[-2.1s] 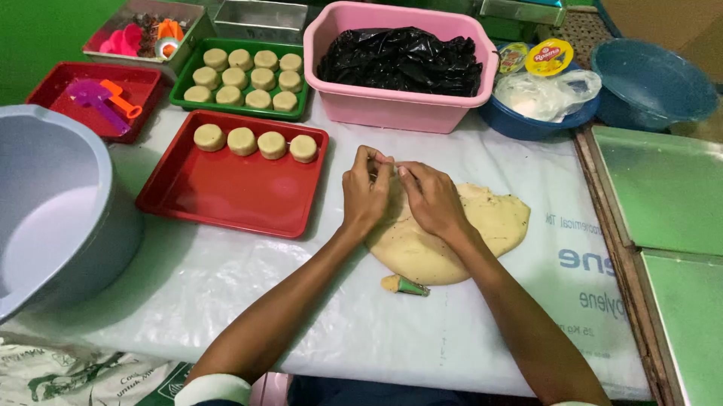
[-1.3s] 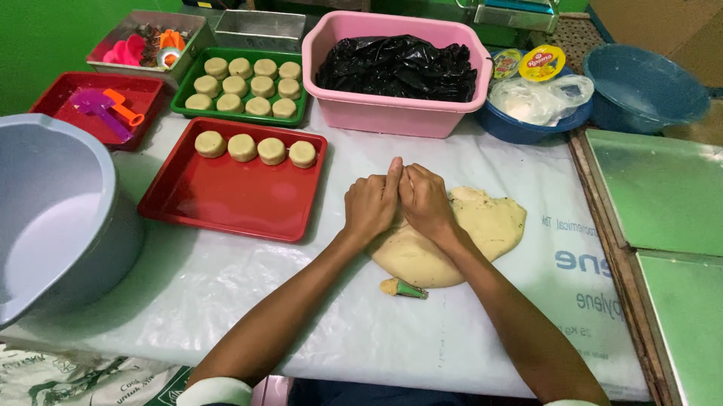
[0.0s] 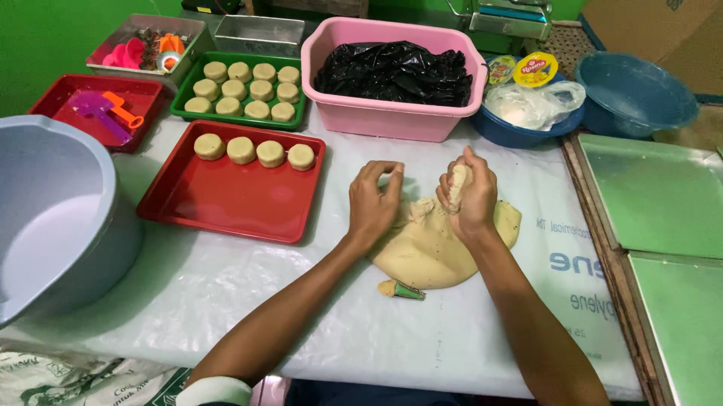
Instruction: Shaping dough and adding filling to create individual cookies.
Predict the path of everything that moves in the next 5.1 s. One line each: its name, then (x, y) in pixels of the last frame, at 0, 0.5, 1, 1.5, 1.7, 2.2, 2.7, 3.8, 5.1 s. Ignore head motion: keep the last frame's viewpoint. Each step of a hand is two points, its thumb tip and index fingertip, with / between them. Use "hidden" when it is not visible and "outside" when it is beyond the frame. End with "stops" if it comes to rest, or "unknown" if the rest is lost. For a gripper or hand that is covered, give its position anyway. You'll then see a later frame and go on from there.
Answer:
small portion of yellow dough: (458, 185) (392, 179) (377, 176) (385, 190) (388, 189) (389, 190) (388, 186) (380, 185) (389, 181)
left hand: (398, 169)/(401, 170) (391, 163)/(413, 152) (384, 156)/(393, 164) (408, 184)/(406, 202) (413, 185)/(410, 204) (413, 185)/(409, 204) (408, 178)/(407, 193) (396, 169)/(404, 171) (416, 183)/(414, 180)
right hand: (471, 146)/(459, 177) (396, 186)/(390, 168) (422, 188)/(414, 177) (416, 214)/(412, 206) (416, 209)/(418, 209) (424, 199)/(417, 191) (427, 174)/(425, 163) (423, 165)/(426, 149) (430, 216)/(429, 198)

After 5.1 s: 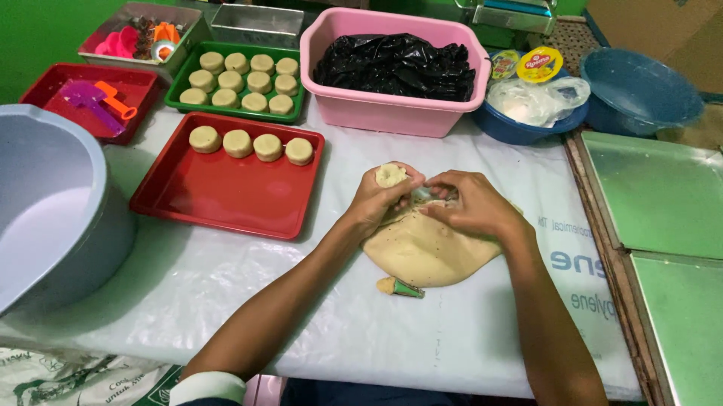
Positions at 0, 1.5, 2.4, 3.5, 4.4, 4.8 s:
small portion of yellow dough: (391, 177) (415, 192) (414, 191) (400, 193) stops
left hand: (419, 180)/(416, 177) (383, 155)/(419, 167) (395, 155)/(422, 176) (395, 160)/(403, 174) (400, 154)/(424, 183) (407, 157)/(422, 189)
right hand: (431, 213)/(431, 195) (403, 204)/(401, 161) (399, 196)/(401, 166) (398, 193)/(395, 165) (414, 185)/(407, 165) (406, 189)/(408, 178)

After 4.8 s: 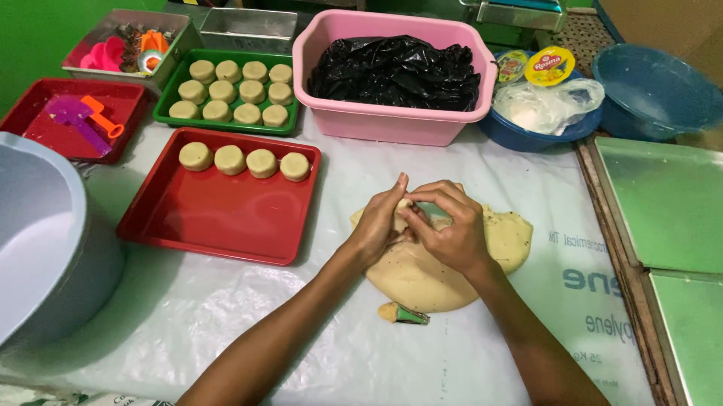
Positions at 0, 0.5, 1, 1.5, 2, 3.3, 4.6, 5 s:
small portion of yellow dough: (402, 212) (404, 218) (403, 214) (397, 206) (396, 201) (396, 196) (397, 200) (402, 199)
left hand: (404, 175)/(422, 208) (411, 179)/(420, 213) (415, 187)/(419, 203) (412, 191)/(422, 192) (417, 192)/(425, 191) (417, 199)/(426, 189) (423, 188)/(409, 225) (437, 212)/(419, 220)
right hand: (404, 210)/(406, 199) (414, 203)/(409, 197) (433, 194)/(429, 187) (436, 228)/(437, 201) (436, 220)/(431, 219) (449, 177)/(433, 167) stops

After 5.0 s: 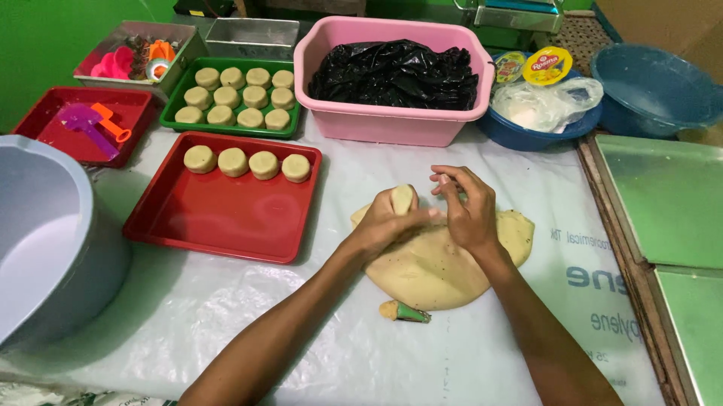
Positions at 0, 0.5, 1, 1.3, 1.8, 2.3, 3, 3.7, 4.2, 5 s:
small portion of yellow dough: (402, 201) (403, 199) (403, 213) (399, 213) (410, 218) (408, 204) (405, 223) (398, 204) (400, 208) (404, 216)
left hand: (437, 213)/(419, 221) (425, 198)/(435, 191) (396, 171)/(420, 227) (381, 165)/(415, 228) (429, 193)/(418, 225) (427, 204)/(435, 202) (421, 189)/(418, 229) (423, 190)/(414, 227) (377, 168)/(433, 181) (391, 176)/(420, 171)
right hand: (444, 176)/(431, 172) (448, 175)/(433, 171) (446, 176)/(431, 175) (443, 177)/(428, 179) (444, 178)/(428, 181) (443, 178)/(427, 183) (441, 177)/(425, 184) (439, 178)/(423, 183) (407, 201)/(399, 194) (392, 227)/(389, 196)

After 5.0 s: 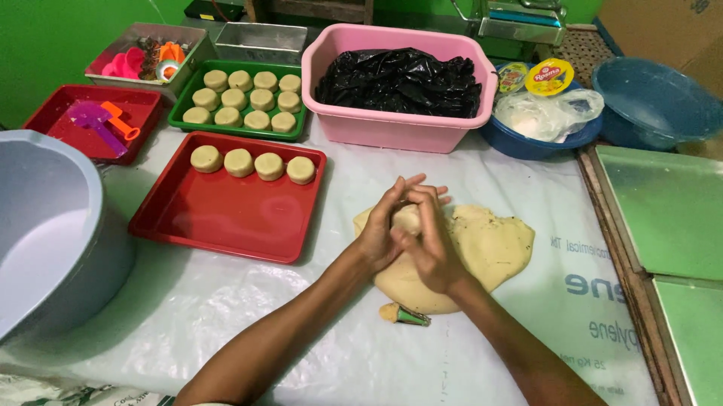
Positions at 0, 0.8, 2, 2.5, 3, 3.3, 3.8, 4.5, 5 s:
small portion of yellow dough: (407, 220) hidden (412, 220) (425, 229) (460, 241) (396, 232) hidden hidden (456, 244)
left hand: (395, 180)/(423, 175) (419, 184)/(406, 227) (378, 144)/(424, 143) (416, 206)/(428, 151) (476, 308)/(463, 184) (383, 186)/(374, 118) (445, 242)/(433, 160) (425, 228)/(403, 148) (467, 293)/(459, 186)
right hand: (395, 230)/(393, 200) (432, 198)/(428, 175) (421, 207)/(403, 206) (441, 203)/(441, 152) (494, 197)/(477, 140) (393, 254)/(401, 194) (449, 209)/(406, 198) (435, 218)/(412, 183) (503, 193)/(467, 157)

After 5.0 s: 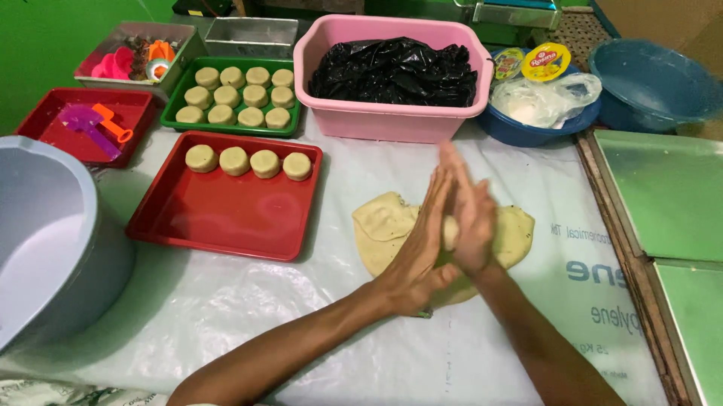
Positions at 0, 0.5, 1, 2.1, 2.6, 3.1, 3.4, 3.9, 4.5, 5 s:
small portion of yellow dough: (450, 233) (431, 224) hidden hidden (454, 223) (402, 196) (409, 197) (419, 205) (415, 212) (420, 208)
left hand: (459, 281)/(450, 176) (453, 251)/(422, 162) (420, 202)/(384, 141) (427, 220)/(397, 133) (468, 238)/(460, 189) (422, 197)/(414, 183) (414, 192)/(400, 170) (430, 218)/(413, 173) (421, 204)/(404, 167) (431, 220)/(412, 166)
right hand: (495, 181)/(459, 147) (478, 199)/(435, 146) (431, 219)/(404, 166) (438, 216)/(416, 247) (541, 179)/(481, 129) (403, 222)/(401, 168) (400, 214)/(411, 182) (404, 212)/(415, 192) (392, 227)/(397, 199) (402, 218)/(417, 194)

